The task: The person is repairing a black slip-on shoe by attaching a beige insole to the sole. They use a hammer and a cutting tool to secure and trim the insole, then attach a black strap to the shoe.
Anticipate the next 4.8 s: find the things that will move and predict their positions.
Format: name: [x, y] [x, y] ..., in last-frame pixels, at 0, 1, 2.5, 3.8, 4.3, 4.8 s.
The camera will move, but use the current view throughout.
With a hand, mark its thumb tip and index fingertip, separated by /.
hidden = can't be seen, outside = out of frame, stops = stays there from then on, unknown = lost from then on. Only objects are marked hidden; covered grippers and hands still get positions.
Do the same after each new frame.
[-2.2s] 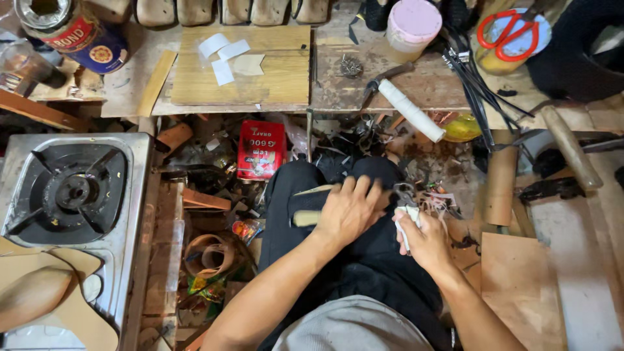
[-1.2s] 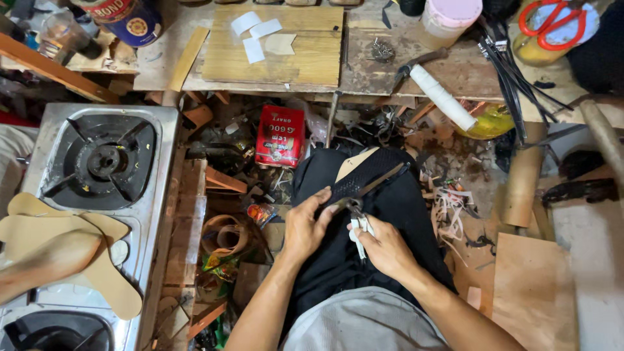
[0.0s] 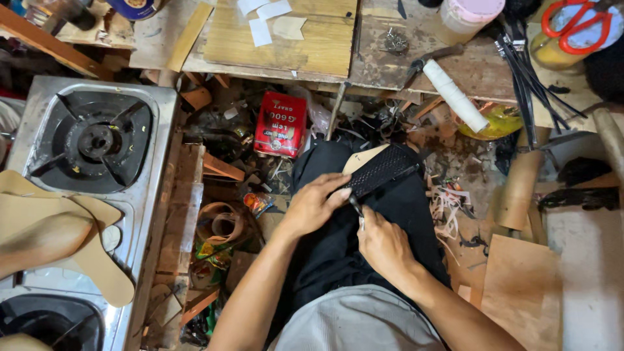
black knit slip-on shoe on a wooden last: [375, 173] [392, 179] [387, 196] [367, 208] [402, 229] [399, 237]
pincers with white-wrapped handles: [360, 214] [390, 220] [458, 202] [428, 262] [443, 208] [443, 207]
left hand: [346, 195]/[348, 177] [363, 201]/[364, 183] [350, 215]/[349, 189] [354, 188]/[360, 158] [416, 209]/[406, 166] [420, 216]/[410, 174]
right hand: [364, 224]/[365, 208] [392, 226]/[392, 220] [453, 187]/[442, 187] [418, 230]/[401, 231] [447, 223]/[436, 203] [455, 222]/[437, 188]

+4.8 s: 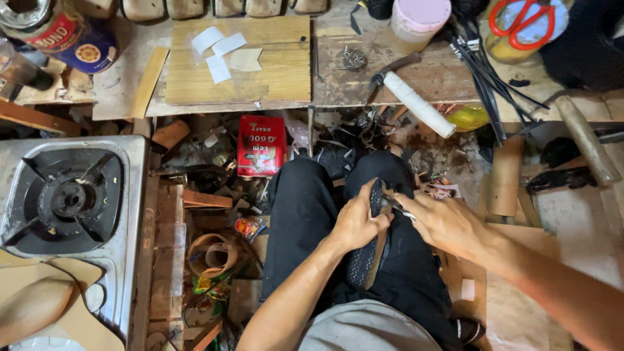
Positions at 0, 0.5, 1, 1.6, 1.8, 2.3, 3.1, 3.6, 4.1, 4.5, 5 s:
black knit slip-on shoe on a wooden last: [369, 242] [369, 247] [368, 252] [370, 254] [370, 258] [368, 255] [371, 259] [363, 255] [371, 262] [362, 256] [356, 255]
pincers with white-wrapped handles: [403, 209] [412, 224] [405, 213] [411, 232] [415, 227] [403, 230] [406, 229] [392, 232] [408, 236] [392, 241] [378, 244]
left hand: [384, 219]/[372, 180] [382, 213]/[374, 186] [385, 217]/[372, 186] [386, 214]/[379, 189] [393, 218]/[381, 190] [384, 206]/[382, 188] [386, 213]/[381, 192] [376, 208]/[378, 193] [383, 221]/[380, 195] [374, 216]/[378, 198] [354, 223]/[360, 199]
right hand: [415, 221]/[395, 191] [405, 233]/[400, 229] [423, 226]/[399, 197] [409, 243]/[403, 233] [421, 239]/[412, 221] [406, 241]/[402, 208] [407, 242]/[403, 209] [393, 248]/[396, 214] [409, 251]/[403, 229] [396, 257]/[397, 226] [384, 260]/[382, 226]

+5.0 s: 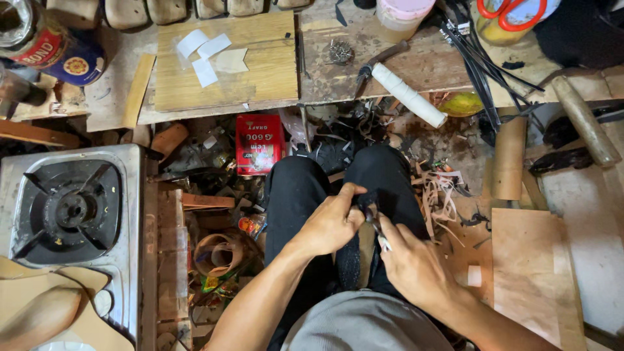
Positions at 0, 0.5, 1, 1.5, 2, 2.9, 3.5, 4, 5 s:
black knit slip-on shoe on a wooden last: [358, 246] [358, 241] [362, 241] [365, 239] [374, 245] [355, 202] [322, 197] [348, 202] [347, 205]
pincers with white-wrapped handles: [380, 234] [378, 224] [403, 231] [391, 228] [421, 232] [393, 195] [344, 199] [381, 200] [380, 205]
left hand: [354, 214]/[360, 190] [346, 198]/[367, 186] [349, 187]/[377, 193] [350, 189]/[374, 189] [364, 204]/[381, 197] [331, 191]/[350, 161] [310, 183]/[319, 169] [349, 203]/[340, 173] [348, 206]/[342, 172]
right hand: [386, 250]/[383, 215] [377, 230]/[385, 231] [393, 234]/[394, 222] [388, 234]/[390, 230] [421, 245]/[409, 247] [399, 204]/[388, 176] [354, 209]/[338, 178] [403, 212]/[372, 179] [395, 217]/[367, 183]

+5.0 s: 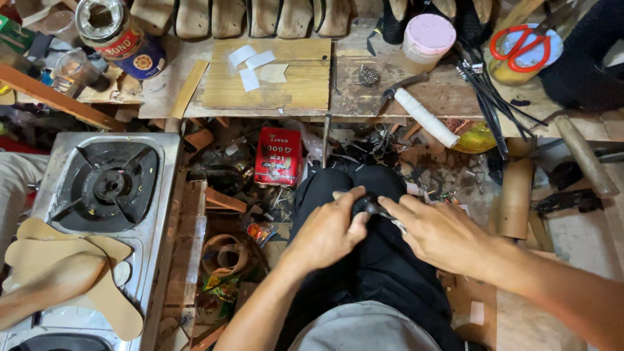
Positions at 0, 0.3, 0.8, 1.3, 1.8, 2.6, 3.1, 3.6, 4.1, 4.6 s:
black knit slip-on shoe on a wooden last: [365, 214] [357, 214] [360, 219] [355, 221] [353, 218] [352, 217] [350, 218] [349, 219] stops
pincers with white-wrapped handles: [394, 220] [370, 221] [390, 231] [378, 237] [368, 246] [379, 245] [375, 250] [387, 247] [366, 257] [387, 259]
left hand: [366, 215]/[363, 184] [350, 197]/[351, 184] [361, 224]/[357, 197] [351, 218]/[350, 201] [344, 219]/[343, 205] [351, 223]/[355, 206] [343, 226]/[343, 209] [347, 240]/[348, 220] [340, 235]/[341, 215] [356, 248]/[355, 225]
right hand: [407, 234]/[383, 199] [374, 230]/[366, 197] [402, 247]/[383, 213] [379, 247]/[371, 220] [365, 251]/[362, 230] [373, 254]/[368, 248] [367, 258]/[361, 258] [385, 251]/[386, 260] [368, 266]/[354, 265] [384, 266]/[377, 275]

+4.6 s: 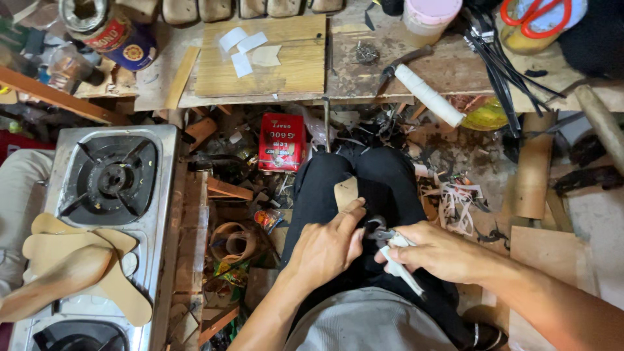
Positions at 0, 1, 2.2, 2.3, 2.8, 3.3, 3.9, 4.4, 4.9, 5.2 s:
black knit slip-on shoe on a wooden last: [355, 209] [351, 201] [343, 205] [344, 204] [341, 205] [346, 228] [364, 222] stops
pincers with white-wrapped handles: [392, 245] [365, 229] [371, 224] [394, 225] [350, 235] [464, 95] [471, 69] stops
hammer with white-wrapped handle: [422, 90] [422, 90] [422, 90] [422, 90] [422, 90] [422, 90] [418, 90] [409, 227] [418, 213] [485, 236]
left hand: [360, 234]/[358, 211] [341, 211]/[344, 194] [325, 209]/[328, 196] [324, 206]/[326, 194] [312, 206]/[321, 196] [343, 188]/[337, 186] [385, 166]/[384, 169] [384, 173]/[383, 176] [376, 162]/[386, 170] [361, 149]/[384, 171]
right hand: [390, 251]/[383, 260] [364, 239]/[370, 240] [364, 234]/[363, 233] [375, 221]/[366, 214] [344, 240]/[349, 242] [459, 99]/[462, 92] [410, 111]/[424, 78] [407, 242]/[423, 226] [414, 238]/[420, 220] [428, 233]/[442, 220]

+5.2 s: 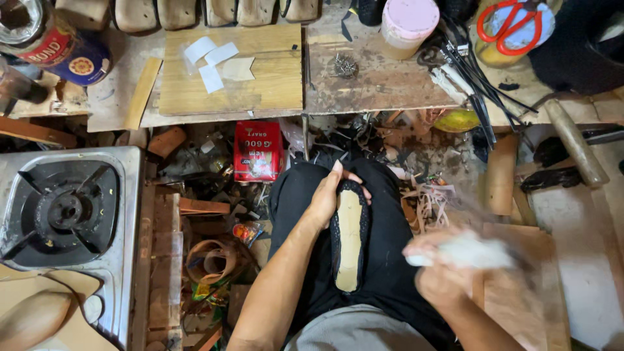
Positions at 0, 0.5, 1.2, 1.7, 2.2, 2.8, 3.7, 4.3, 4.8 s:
black knit slip-on shoe on a wooden last: [349, 236] [349, 241] [349, 240] [350, 237] [327, 237] [355, 212] [340, 228] [354, 227] [361, 244]
hammer with white-wrapped handle: [468, 253] [387, 219] [494, 249] [414, 144] [407, 104] stops
left hand: [339, 158]/[363, 180] [341, 161]/[363, 181] [336, 160]/[365, 182] [337, 158]/[365, 174] [295, 181]/[324, 183] [297, 155]/[330, 142] [290, 169]/[330, 166] [282, 177]/[320, 167] [355, 228]/[343, 197]
right hand: [411, 246]/[423, 230] [379, 230]/[394, 207] [447, 264]/[452, 228] [411, 162]/[424, 132] [395, 157]/[402, 132] [372, 258]/[381, 220] [355, 278]/[361, 248] [380, 264]/[364, 239] [366, 246]/[364, 216]

